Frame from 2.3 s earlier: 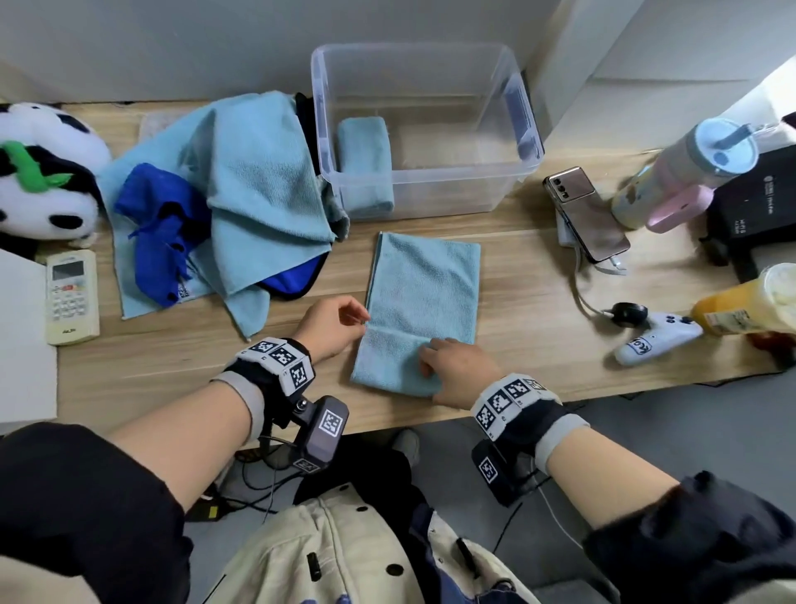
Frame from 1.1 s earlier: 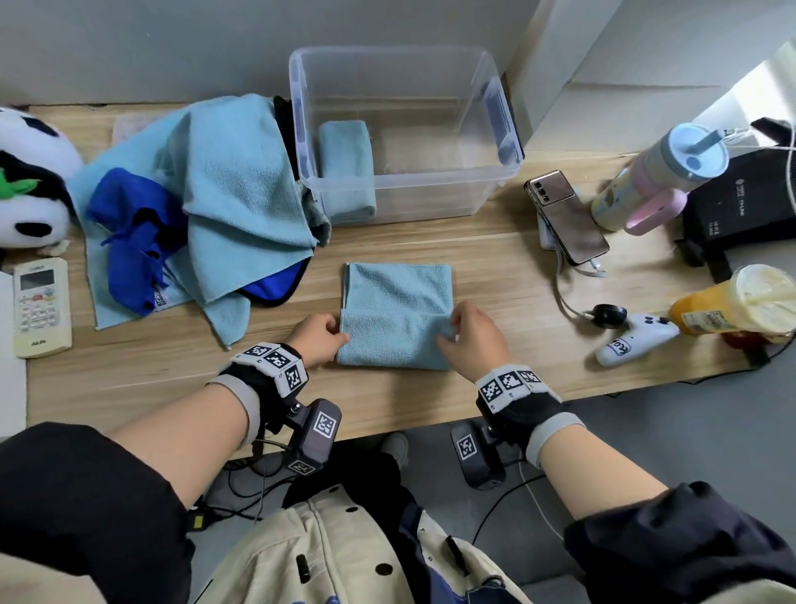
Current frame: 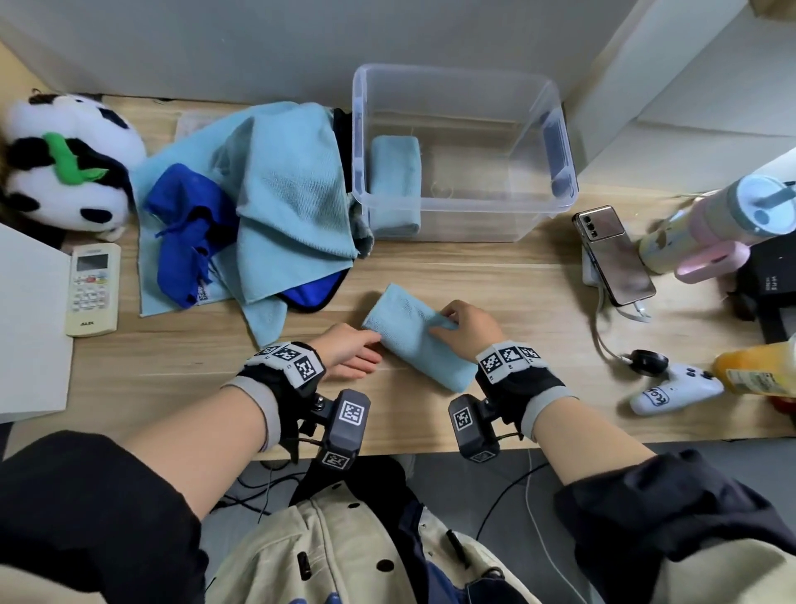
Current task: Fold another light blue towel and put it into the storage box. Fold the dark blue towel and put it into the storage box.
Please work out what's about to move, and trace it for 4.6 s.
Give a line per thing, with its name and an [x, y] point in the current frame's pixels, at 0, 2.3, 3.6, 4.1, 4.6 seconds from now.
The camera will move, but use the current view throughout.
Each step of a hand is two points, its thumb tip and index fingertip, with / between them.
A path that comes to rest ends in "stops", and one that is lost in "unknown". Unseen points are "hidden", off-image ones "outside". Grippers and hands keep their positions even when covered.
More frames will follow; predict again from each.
light blue towel: [419, 336] [447, 172] [434, 169] stops
dark blue towel: [190, 228] [190, 228] [196, 208] [205, 222] [209, 232]
left hand: [380, 336]/[376, 345] [362, 150]/[365, 123] [201, 251]/[202, 230] [199, 262]/[180, 240] [204, 275]/[205, 284]
right hand: [433, 329]/[442, 317] [463, 161]/[468, 169] [344, 245]/[346, 242] [312, 241]/[320, 245] [339, 275]/[335, 280]

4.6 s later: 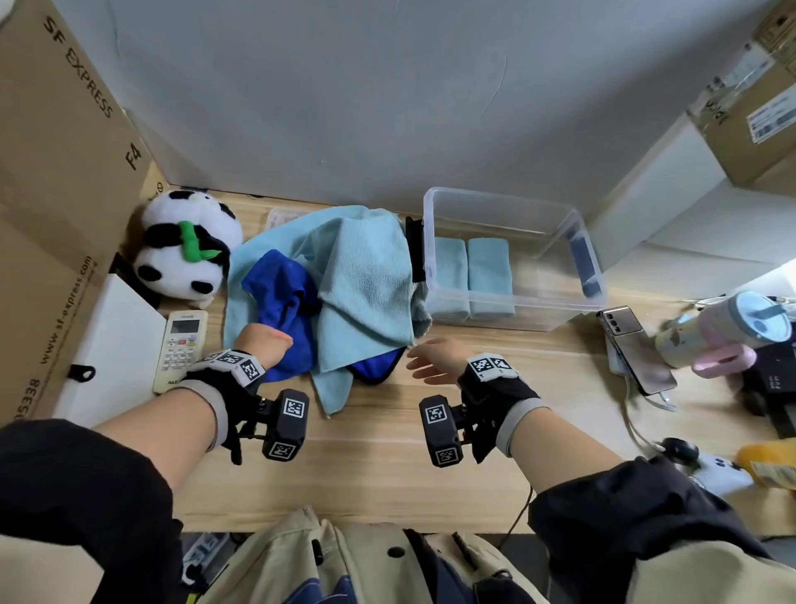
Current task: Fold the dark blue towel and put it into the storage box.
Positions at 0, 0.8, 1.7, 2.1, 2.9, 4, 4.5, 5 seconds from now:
dark blue towel: [284, 305] [298, 302] [465, 311] [542, 380] [560, 381] [532, 356] [553, 335] [495, 426]
left hand: [286, 344]/[282, 351] [307, 275]/[301, 282] [512, 227]/[496, 238] [541, 322]/[553, 294] [531, 341]/[534, 358] [427, 284]/[424, 281] [450, 293]/[452, 299] [408, 400]/[405, 396]
right hand: [411, 352]/[408, 356] [349, 335]/[354, 322] [492, 260]/[481, 266] [588, 273]/[566, 290] [615, 275]/[595, 296] [620, 313]/[624, 323] [647, 337]/[642, 337] [564, 453]/[557, 455]

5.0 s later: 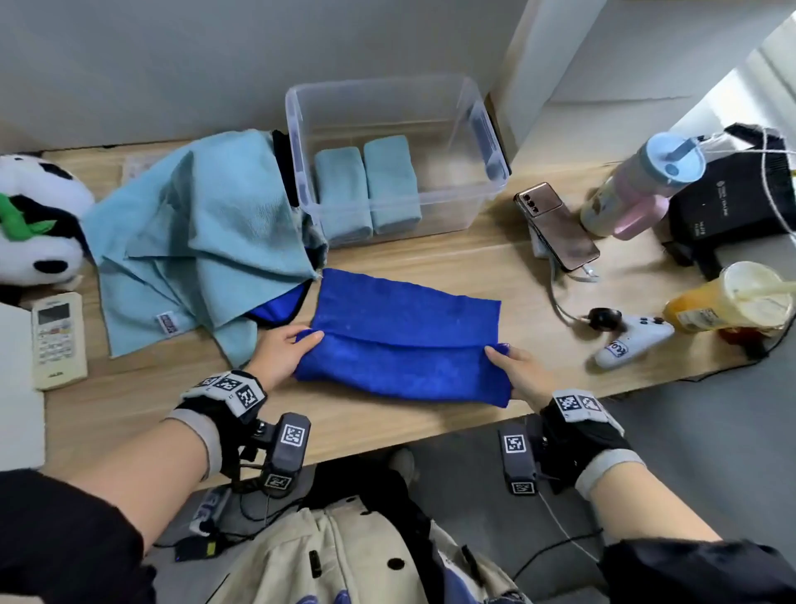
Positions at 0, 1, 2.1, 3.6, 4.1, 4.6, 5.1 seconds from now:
dark blue towel: [404, 339] [408, 324] [403, 329] [411, 176] [386, 327] [389, 333] [391, 333]
left hand: [317, 334]/[318, 331] [329, 267]/[328, 276] [437, 298]/[443, 277] [337, 125]/[354, 99] [337, 371]/[348, 371] [345, 355]/[349, 350] [352, 382]/[350, 368]
right hand: [485, 348]/[478, 352] [498, 299]/[489, 310] [420, 303]/[424, 298] [496, 122]/[477, 112] [431, 348]/[424, 355] [434, 359]/[429, 369] [424, 360]/[432, 366]

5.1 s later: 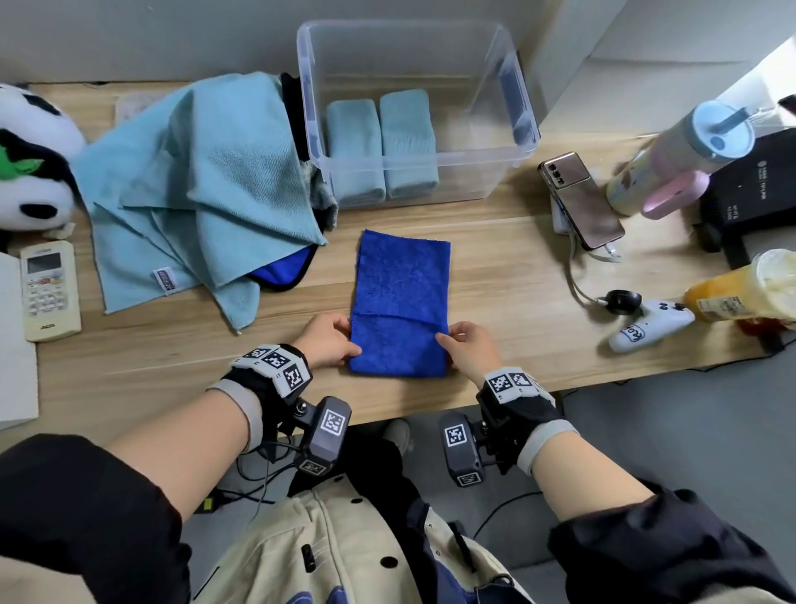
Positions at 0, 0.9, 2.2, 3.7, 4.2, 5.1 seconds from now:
dark blue towel: [400, 304] [399, 314] [400, 292] [390, 313] [383, 293] [477, 89]
left hand: [358, 352]/[356, 337] [361, 364]/[346, 358] [358, 301]/[353, 309] [355, 311]/[352, 324] [380, 285]/[376, 264] [289, 90]/[293, 67]
right hand: [433, 334]/[442, 341] [429, 355]/[453, 358] [434, 313]/[441, 308] [405, 300]/[419, 302] [386, 280]/[384, 279] [496, 73]/[497, 58]

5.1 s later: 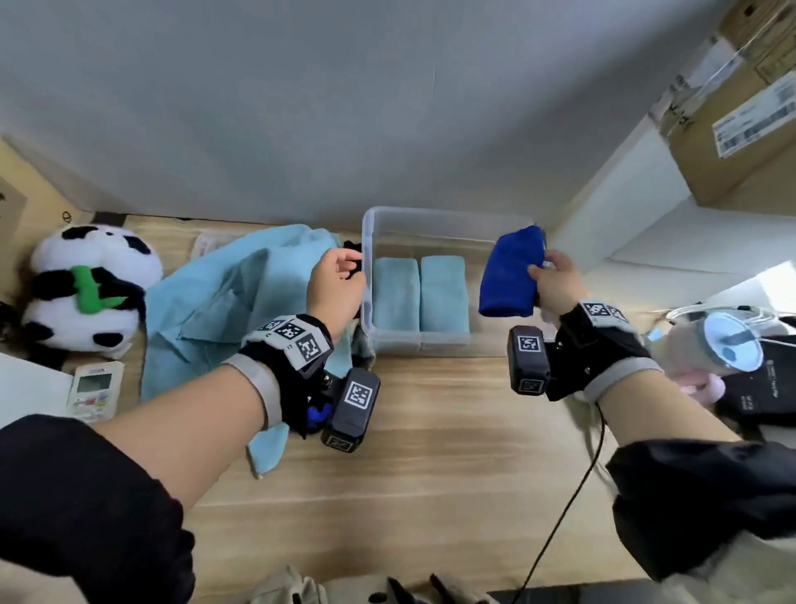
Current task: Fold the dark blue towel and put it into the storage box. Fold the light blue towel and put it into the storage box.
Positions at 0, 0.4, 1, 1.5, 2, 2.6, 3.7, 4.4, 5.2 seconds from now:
dark blue towel: [511, 274] [487, 293] [483, 299] [488, 304] stops
light blue towel: [286, 281] [286, 281] [286, 281] [286, 281] [301, 316] [300, 292] [460, 340] [484, 335] [489, 353]
left hand: [355, 274]/[361, 256] [360, 278]/[346, 251] [364, 282]/[348, 257] [287, 331]/[251, 307] [254, 355]/[256, 360] [236, 235]/[253, 244] [444, 373]/[428, 357] [390, 303]/[369, 308] [364, 295]/[360, 315]
right hand: [530, 269]/[530, 254] [505, 287]/[498, 280] [481, 304]/[476, 308] [421, 291]/[412, 298] [329, 369]/[343, 352] [282, 305]/[286, 301] [562, 295]/[605, 310] [651, 334]/[669, 330] [663, 378]/[664, 391]

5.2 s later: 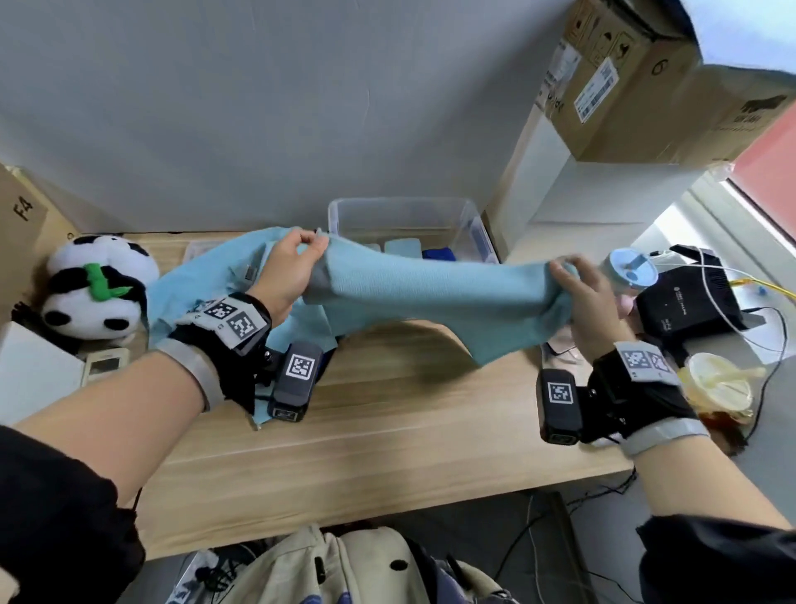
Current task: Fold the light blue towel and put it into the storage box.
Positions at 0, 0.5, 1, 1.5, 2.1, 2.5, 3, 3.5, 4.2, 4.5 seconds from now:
light blue towel: [442, 296] [410, 415] [400, 414] [402, 408] [400, 408] [397, 410] [397, 411] [398, 408] [397, 406] [408, 400]
left hand: [327, 235]/[325, 247] [319, 377]/[315, 388] [314, 358]/[312, 362] [326, 371]/[313, 354] [320, 405]/[317, 401] [314, 389]/[295, 375] [314, 378]/[302, 370] [309, 366]/[301, 369] [309, 353]/[303, 367] [396, 354]/[393, 336]
right hand: [549, 262]/[551, 270] [489, 423]/[495, 428] [495, 404]/[498, 401] [478, 402]/[502, 401] [467, 397]/[469, 393] [483, 390]/[492, 381] [474, 380]/[475, 379] [478, 371]/[481, 369] [467, 382]/[481, 392] [439, 363]/[446, 360]

